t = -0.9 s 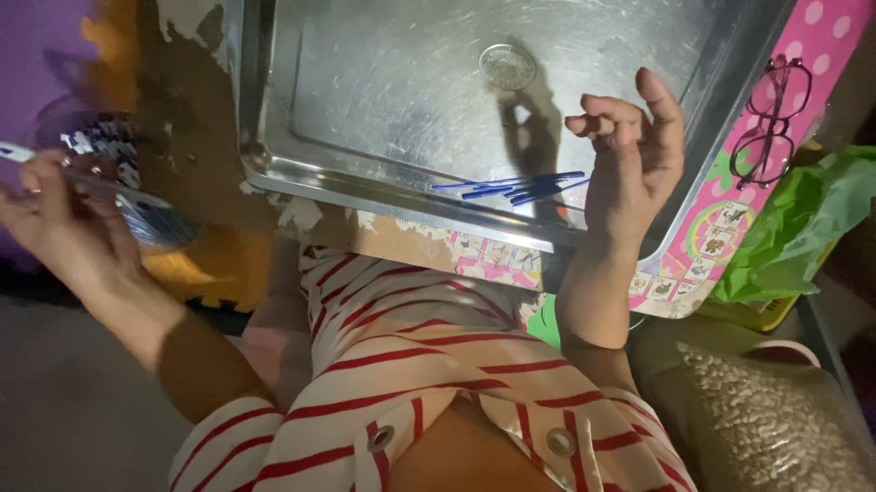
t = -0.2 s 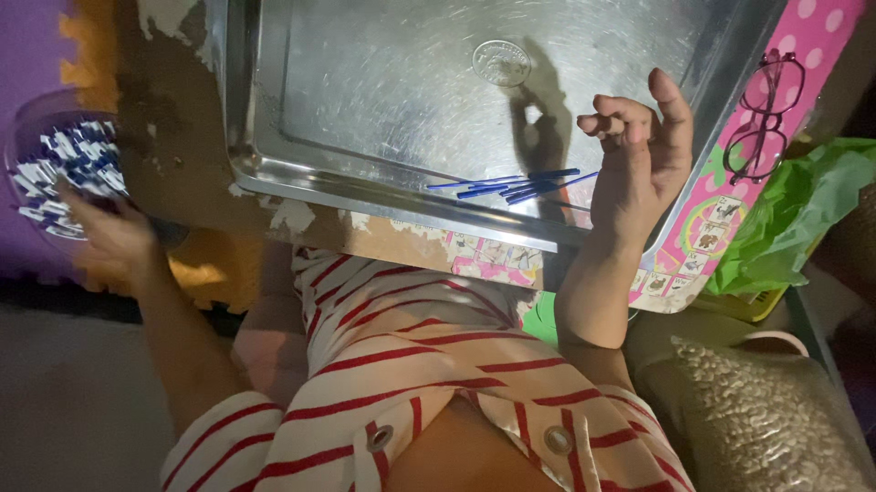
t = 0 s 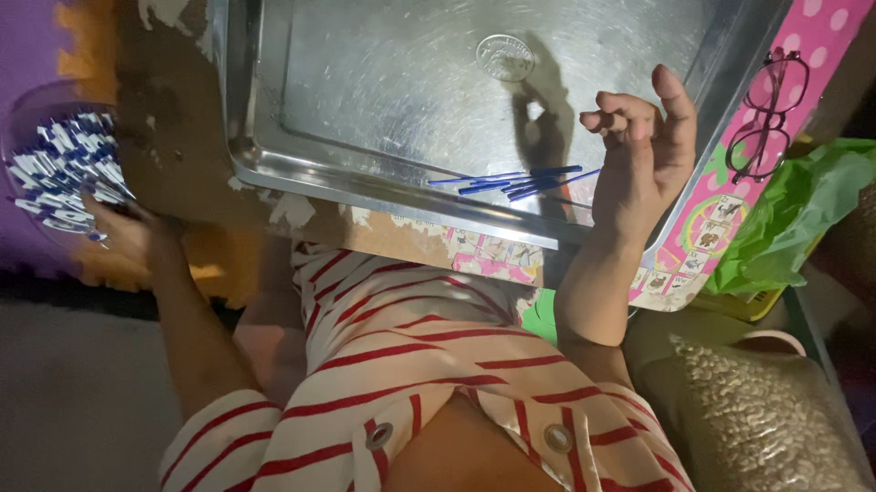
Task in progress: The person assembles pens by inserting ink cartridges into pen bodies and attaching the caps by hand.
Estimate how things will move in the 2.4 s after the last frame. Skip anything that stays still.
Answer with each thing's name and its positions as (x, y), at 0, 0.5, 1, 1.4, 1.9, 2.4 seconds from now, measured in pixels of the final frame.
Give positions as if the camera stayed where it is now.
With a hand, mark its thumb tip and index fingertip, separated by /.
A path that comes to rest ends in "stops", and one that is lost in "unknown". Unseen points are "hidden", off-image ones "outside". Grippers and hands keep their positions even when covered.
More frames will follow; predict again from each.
thin blue ink cartridge: (471, 178) (471, 178) (471, 178) (471, 178) (510, 126) (526, 126)
left hand: (124, 203)/(81, 187) (140, 204)/(128, 211) (139, 195)/(115, 208) (35, 165)/outside (304, 8)/outside outside
right hand: (636, 126)/(661, 78) (652, 141)/(678, 96) (489, 179)/(483, 168) (498, 182)/(494, 172) (519, 148)/(518, 133) (524, 144)/(524, 127)

